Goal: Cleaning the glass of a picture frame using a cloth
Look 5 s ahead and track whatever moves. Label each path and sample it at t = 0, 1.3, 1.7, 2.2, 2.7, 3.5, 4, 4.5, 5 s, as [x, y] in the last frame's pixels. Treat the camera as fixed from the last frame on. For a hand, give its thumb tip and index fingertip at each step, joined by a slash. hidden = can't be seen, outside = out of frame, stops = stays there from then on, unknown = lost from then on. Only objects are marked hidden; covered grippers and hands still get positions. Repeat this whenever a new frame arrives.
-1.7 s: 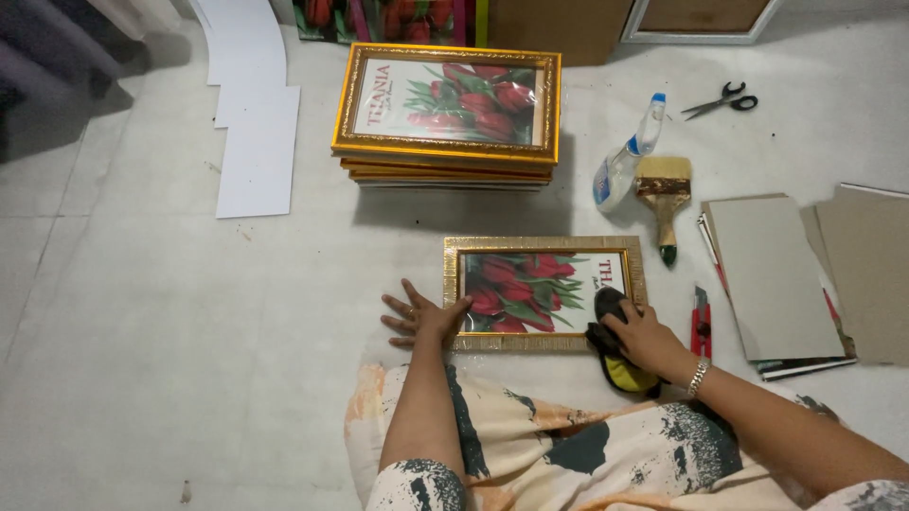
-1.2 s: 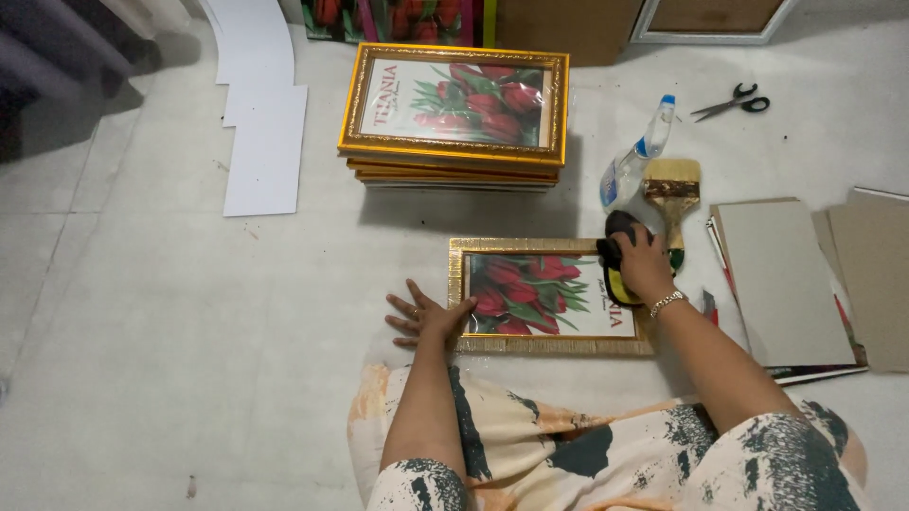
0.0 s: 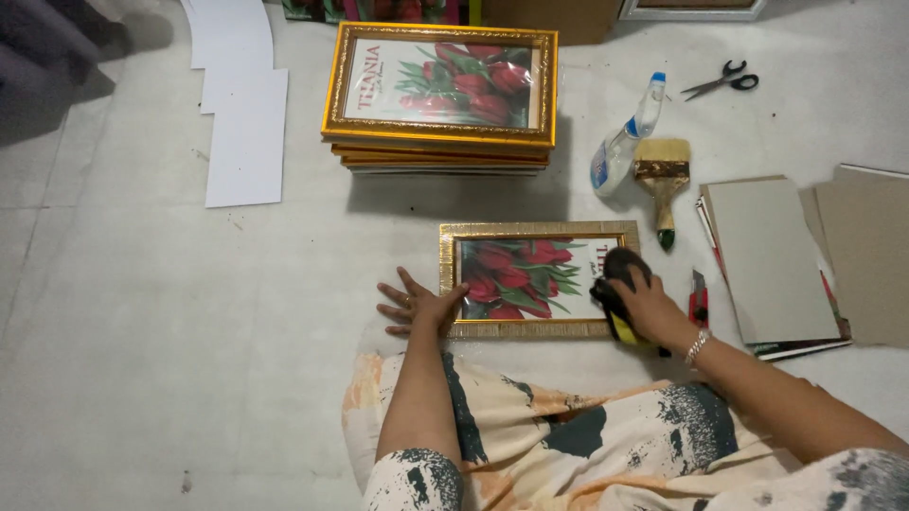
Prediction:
black and yellow cloth: [621, 295] [527, 251] [481, 310] [462, 303] [465, 284] [585, 260] [490, 290] [543, 293] [520, 319]
left hand: [468, 285]/[397, 271] [469, 280]/[400, 270] [434, 263]/[400, 272] [427, 264]/[399, 272] [425, 263]/[401, 272] [429, 266]/[399, 273] [430, 264]/[399, 273] [433, 263]/[399, 273] [443, 273]/[398, 274]
right hand: [635, 307]/[614, 279] [527, 258]/[517, 228] [495, 328]/[470, 301] [473, 318]/[450, 293] [468, 294]/[450, 268] [589, 259]/[584, 231] [501, 302]/[481, 274] [520, 301]/[532, 271] [525, 325]/[511, 300]

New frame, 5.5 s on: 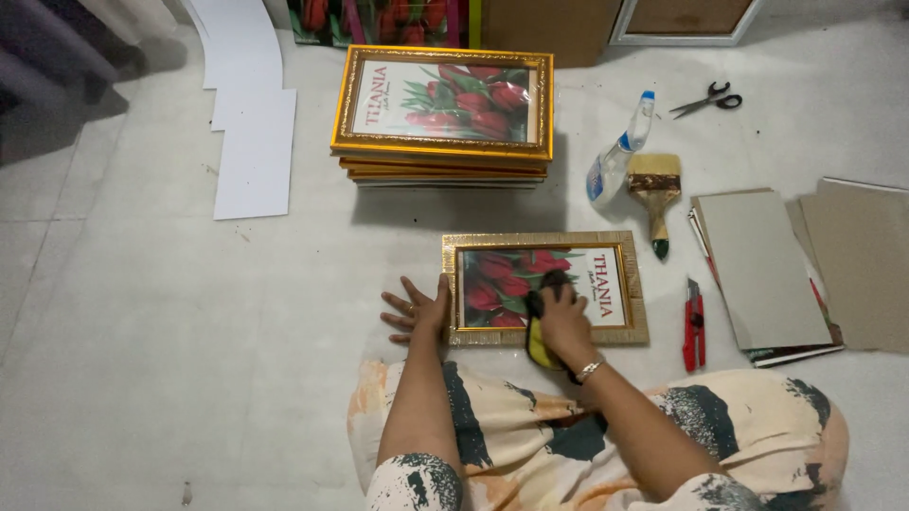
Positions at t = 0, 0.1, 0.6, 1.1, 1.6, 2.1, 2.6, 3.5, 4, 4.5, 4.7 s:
black and yellow cloth: [547, 318] [511, 320] [532, 293] [527, 283] [499, 267] [573, 257] [471, 268] [492, 276] [585, 288] [479, 302] [490, 313]
left hand: [448, 274]/[400, 281] [445, 273]/[401, 281] [456, 281]/[400, 280] [470, 299]/[399, 279] [469, 301]/[400, 278] [472, 301]/[400, 277] [470, 302]/[399, 278] [442, 274]/[401, 283] stops
right hand: [550, 319]/[547, 297] [512, 324]/[506, 299] [538, 293]/[527, 260] [513, 281]/[527, 254] [497, 271]/[488, 238] [563, 250]/[579, 225] [471, 276]/[459, 247] [481, 288]/[479, 258] [577, 289]/[581, 260] [478, 323]/[468, 285] [497, 324]/[489, 290]

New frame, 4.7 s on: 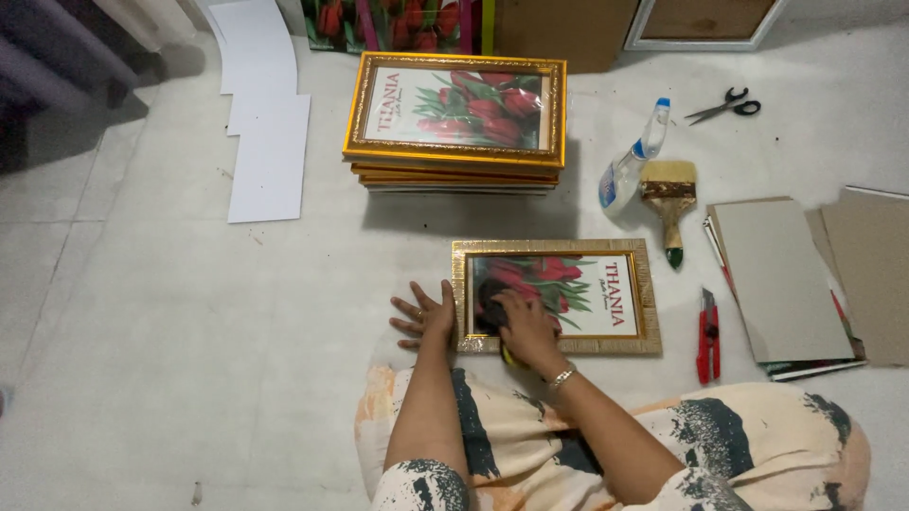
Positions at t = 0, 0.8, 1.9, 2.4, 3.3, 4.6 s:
black and yellow cloth: [498, 319] [479, 332] [477, 329] [583, 295] [561, 271] [575, 295]
right hand: [505, 330]/[498, 296] [481, 344]/[473, 311] [480, 333]/[469, 304] [578, 288]/[590, 263] [563, 272]/[554, 242] [569, 295]/[580, 264]

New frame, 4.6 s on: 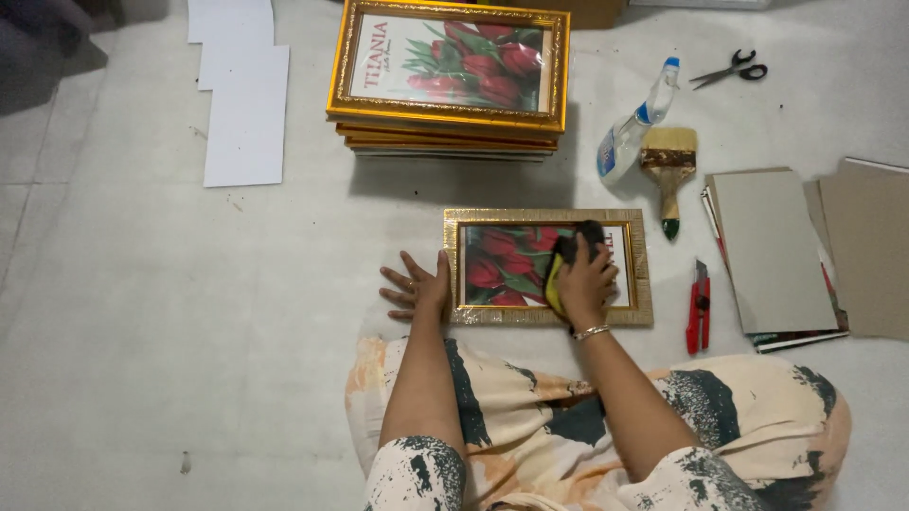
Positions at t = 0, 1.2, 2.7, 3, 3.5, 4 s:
black and yellow cloth: [572, 267] [488, 303] [567, 267] [567, 260] [499, 241] [611, 246]
left hand: [442, 249]/[401, 257] [443, 252]/[425, 255] [449, 283]/[439, 284] [467, 301]/[444, 290] stops
right hand: [566, 267]/[579, 235] [490, 313]/[482, 275] [574, 265]/[564, 233] [566, 256]/[575, 225] [506, 246]/[489, 215] [609, 243]/[624, 213]

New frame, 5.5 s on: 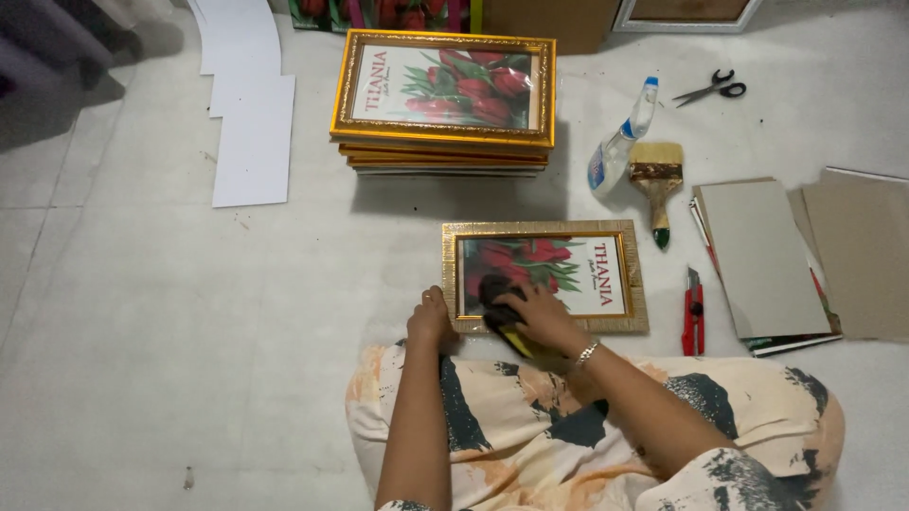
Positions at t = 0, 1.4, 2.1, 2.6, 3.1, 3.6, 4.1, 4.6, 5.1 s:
black and yellow cloth: [510, 318] [617, 313] [615, 259] [614, 277] [584, 305] [577, 244] [517, 292] [495, 283] [490, 254]
right hand: [519, 324]/[501, 299] [635, 315]/[614, 291] [629, 257]/[616, 234] [624, 264]/[607, 249] [585, 309]/[574, 290] [584, 245]/[577, 217] [527, 312]/[506, 281] [497, 300]/[476, 266] [494, 266]/[477, 235]

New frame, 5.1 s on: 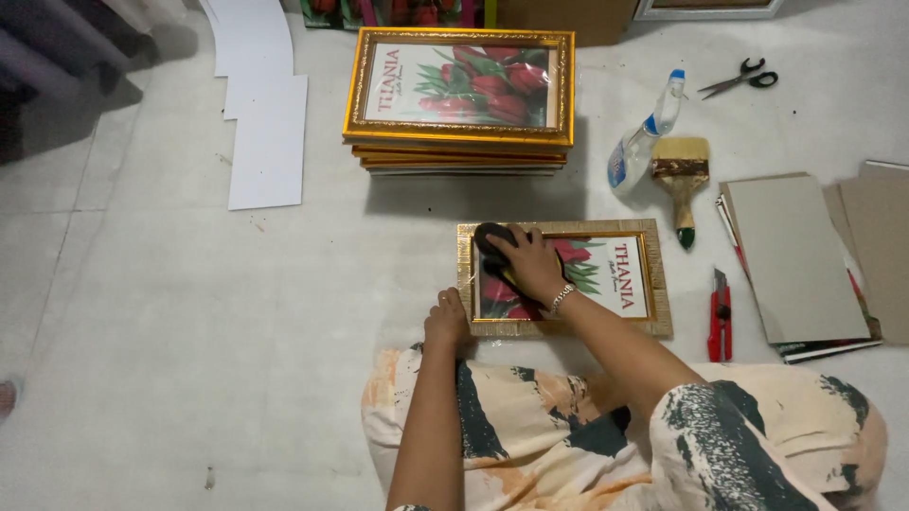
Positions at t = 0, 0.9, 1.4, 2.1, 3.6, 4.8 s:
black and yellow cloth: [501, 255] [485, 271] [476, 291] [499, 253] [496, 313] [541, 277]
right hand: [506, 269]/[489, 236] [489, 282]/[474, 250] [487, 306]/[463, 274] [507, 256]/[494, 222] [503, 319]/[489, 287] [545, 276]/[535, 238]

